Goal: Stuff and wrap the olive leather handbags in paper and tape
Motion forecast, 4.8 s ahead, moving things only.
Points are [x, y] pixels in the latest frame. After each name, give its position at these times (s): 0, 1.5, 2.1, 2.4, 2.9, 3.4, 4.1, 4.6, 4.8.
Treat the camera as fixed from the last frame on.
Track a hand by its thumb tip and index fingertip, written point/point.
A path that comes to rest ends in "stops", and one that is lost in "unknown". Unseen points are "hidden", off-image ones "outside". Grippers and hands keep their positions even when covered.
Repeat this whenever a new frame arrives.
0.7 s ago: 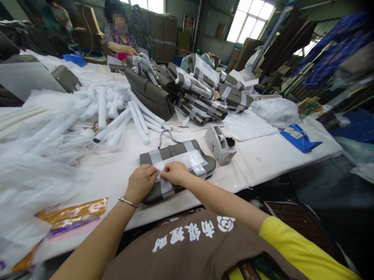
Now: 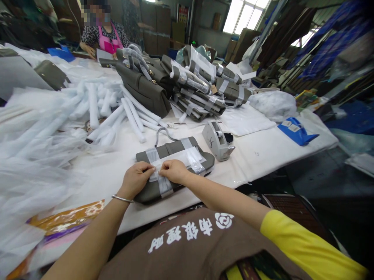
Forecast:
left hand: [154, 168]/[154, 172] [158, 174]/[158, 174] [158, 173]/[157, 168] [158, 172]/[158, 172] [157, 172]/[157, 174] [158, 174]/[156, 174] [159, 174]/[160, 166] [161, 176]/[161, 167] [161, 177]/[159, 167]
right hand: [159, 173]/[164, 174] [160, 174]/[158, 164] [161, 171]/[160, 167] stops

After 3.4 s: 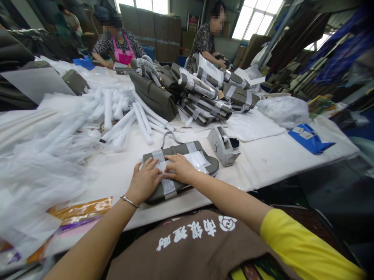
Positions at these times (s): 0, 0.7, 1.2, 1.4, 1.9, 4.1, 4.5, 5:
left hand: [163, 175]/[161, 175] [164, 175]/[165, 167] [166, 177]/[166, 168] [166, 179]/[164, 168] [162, 176]/[163, 173] [160, 174]/[163, 174] stops
right hand: [165, 177]/[167, 172] [166, 174]/[165, 173] [166, 174]/[164, 171] [165, 174]/[165, 171] [167, 179]/[165, 172] [231, 168]/[233, 170] [165, 192]/[162, 181] [164, 180]/[161, 173]

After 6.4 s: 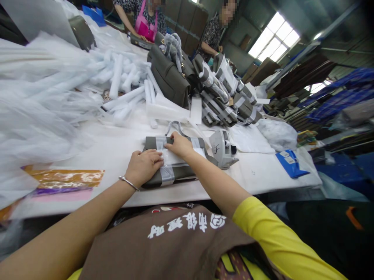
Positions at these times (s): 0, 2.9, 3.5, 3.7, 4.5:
strip of clear tape: [166, 163] [235, 187] [207, 183] [197, 178] [168, 161]
left hand: [163, 162]/[163, 163] [201, 180]/[197, 173] [214, 181]/[209, 182] [204, 173]/[197, 173] [165, 150]/[161, 151]
right hand: [166, 145]/[172, 139] [237, 180]/[236, 180] [211, 193]/[210, 184] [202, 187]/[202, 183] [169, 167]/[173, 163]

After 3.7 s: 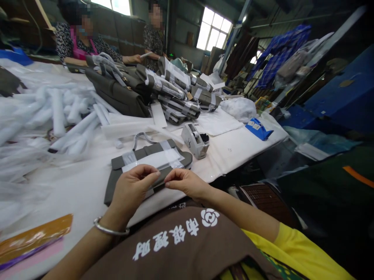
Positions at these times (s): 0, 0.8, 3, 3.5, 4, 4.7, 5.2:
strip of clear tape: [162, 180] [138, 176] hidden hidden [138, 182] stops
left hand: [161, 174]/[157, 176] [130, 166]/[128, 169] unknown
right hand: [165, 186]/[167, 182] [138, 181]/[140, 175] unknown

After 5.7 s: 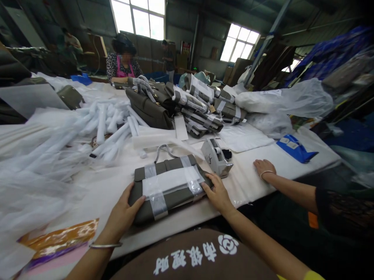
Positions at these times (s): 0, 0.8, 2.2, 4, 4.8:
olive leather handbag with white wrapping: [169, 187] [170, 193] [167, 193] [164, 199] [164, 199]
strip of clear tape: [157, 200] [149, 211] stops
left hand: [141, 195]/[132, 184] [152, 202]/[147, 185] [150, 214]/[152, 194] unknown
right hand: [204, 185]/[206, 176] [178, 208]/[175, 187] [171, 207]/[175, 179] [176, 205]/[171, 188] [139, 177]/[137, 175]

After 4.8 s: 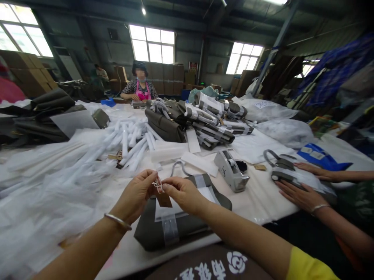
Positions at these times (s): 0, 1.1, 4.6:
brown hang tag with string: [164, 199] [186, 199] hidden
left hand: [158, 174]/[157, 181] [173, 181]/[171, 186] [169, 175]/[166, 179]
right hand: [163, 189]/[160, 187] [192, 191]/[192, 191] [174, 175]/[173, 173]

